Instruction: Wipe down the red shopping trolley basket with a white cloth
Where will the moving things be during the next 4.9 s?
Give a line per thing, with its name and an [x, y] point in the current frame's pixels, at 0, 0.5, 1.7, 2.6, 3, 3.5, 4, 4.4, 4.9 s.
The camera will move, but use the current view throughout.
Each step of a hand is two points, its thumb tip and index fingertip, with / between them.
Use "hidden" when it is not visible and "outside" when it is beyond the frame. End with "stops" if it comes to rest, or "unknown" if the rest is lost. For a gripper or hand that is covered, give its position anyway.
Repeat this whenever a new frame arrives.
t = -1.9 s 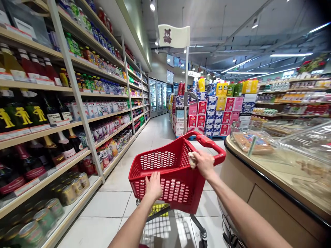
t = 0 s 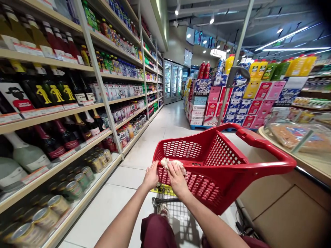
white cloth: [171, 165] [172, 173] [194, 179] [242, 181] [258, 169] [259, 157] [263, 156] [253, 159] [222, 161]
red shopping trolley: [208, 169] [209, 170] [205, 166] [207, 167] [203, 166] [198, 164] [200, 166] [203, 167] [203, 169]
left hand: [155, 177]/[158, 161] [155, 179]/[159, 163] [177, 189]/[176, 185] [200, 181]/[203, 172] [192, 177]/[194, 163] [188, 177]/[191, 162] [189, 182]/[191, 163] [191, 185]/[190, 164] [185, 182]/[184, 164]
right hand: [172, 177]/[166, 170] [174, 181]/[170, 179] [195, 186]/[190, 182] [244, 189]/[237, 183] [262, 181]/[255, 173] [263, 162]/[255, 155] [255, 164]/[251, 155] [248, 167]/[244, 157] [227, 168]/[223, 159]

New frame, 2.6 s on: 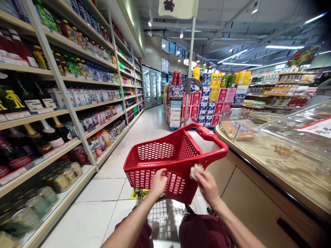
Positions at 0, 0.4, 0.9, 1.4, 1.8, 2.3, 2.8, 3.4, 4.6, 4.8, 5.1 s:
white cloth: [196, 172] [205, 160] [205, 150] [207, 149] [202, 153] [181, 158] [181, 160] [139, 170] [129, 166] [155, 167] [153, 167]
red shopping trolley: [171, 165] [168, 165] [164, 164] [166, 165] [169, 166] [168, 168] [164, 164] [171, 165] stops
left hand: [165, 179]/[168, 170] [158, 177]/[161, 164] [155, 178]/[159, 163] [157, 182]/[159, 165] [158, 185]/[158, 166] [153, 183]/[153, 166] [176, 165]/[179, 159] [140, 169]/[144, 164] [132, 170]/[136, 164] [145, 170]/[150, 164] [145, 170]/[149, 164]
right hand: [197, 178]/[193, 174] [207, 169]/[203, 164] [207, 154]/[203, 149] [202, 156]/[200, 149] [199, 159]/[196, 152] [185, 163]/[182, 156] [186, 162]/[182, 156] [178, 167]/[175, 164] [180, 169]/[176, 163] stops

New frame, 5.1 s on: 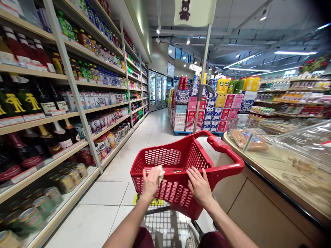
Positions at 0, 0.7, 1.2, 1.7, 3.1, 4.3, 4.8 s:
white cloth: [160, 173] [173, 171] [187, 168] [188, 167] [173, 167] [163, 170] [158, 170]
red shopping trolley: [180, 174] [180, 170] [181, 168] [180, 168] [182, 164] [186, 169] [186, 170]
left hand: [152, 176]/[157, 170] [167, 174]/[172, 167] [178, 172]/[183, 166] [186, 170]/[190, 163] [163, 171]/[169, 164] [153, 174]/[157, 168] [152, 174]/[157, 168]
right hand: [190, 179]/[186, 171] [200, 173]/[195, 166] [208, 170]/[204, 162] [210, 170]/[205, 162] [189, 170]/[186, 162] [190, 176]/[187, 168] [190, 176]/[187, 169]

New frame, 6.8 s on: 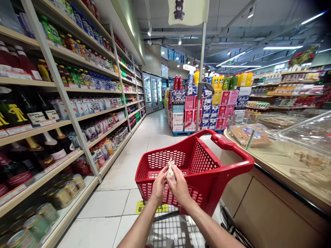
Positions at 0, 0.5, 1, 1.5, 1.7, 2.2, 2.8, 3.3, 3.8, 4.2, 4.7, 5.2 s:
white cloth: [171, 171] [172, 173] [191, 169] [207, 162] [216, 158] [189, 168] [193, 165] [169, 172] [160, 175] [182, 185] [174, 191] [191, 169]
red shopping trolley: [187, 174] [188, 174] [190, 174] [191, 172] [189, 172] [189, 170] [190, 169] [189, 171] [189, 170] [188, 168] [190, 170] [187, 166]
left hand: [164, 174]/[167, 167] [157, 182]/[158, 176] [161, 180]/[163, 176] [163, 180]/[165, 176] [162, 182]/[164, 175] [160, 191]/[163, 176] [162, 195]/[163, 178] [153, 196]/[153, 179] [152, 196]/[154, 180] [160, 192]/[160, 176] [156, 195]/[161, 177] [168, 189]/[170, 172]
right hand: [172, 178]/[172, 166] [178, 177]/[172, 171] [206, 179]/[193, 168] [221, 172]/[211, 163] [223, 172]/[214, 160] [202, 176]/[191, 166] [196, 178]/[186, 167] [177, 182]/[169, 173] [166, 185]/[159, 176] [190, 193]/[181, 185] [179, 196]/[171, 191] [199, 186]/[191, 178]

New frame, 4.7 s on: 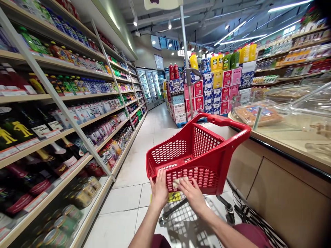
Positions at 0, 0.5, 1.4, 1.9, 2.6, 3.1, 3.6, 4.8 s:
white cloth: [179, 182] [193, 158] [223, 149] [224, 163] [205, 163] [188, 173] [156, 172] [188, 161]
left hand: [161, 188]/[165, 170] [173, 181]/[173, 164] [175, 183]/[176, 165] [174, 182]/[175, 164] [160, 183]/[159, 167] [153, 187]/[155, 171] [150, 187]/[152, 171] [170, 184]/[169, 167]
right hand: [185, 186]/[177, 182] [203, 174]/[195, 167] [234, 160]/[223, 153] [238, 166]/[226, 159] [216, 169]/[207, 163] [196, 178]/[185, 172] [162, 185]/[156, 181] [196, 175]/[188, 168]

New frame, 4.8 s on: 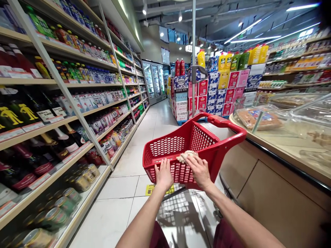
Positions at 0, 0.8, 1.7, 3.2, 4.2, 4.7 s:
white cloth: [186, 157] [198, 163] [207, 149] [192, 152] [198, 147] [182, 156]
right hand: [193, 171]/[186, 164] [207, 168]/[199, 162] [223, 153]/[213, 148] [208, 160]/[197, 153] [205, 159]/[196, 151] [193, 163]/[183, 156]

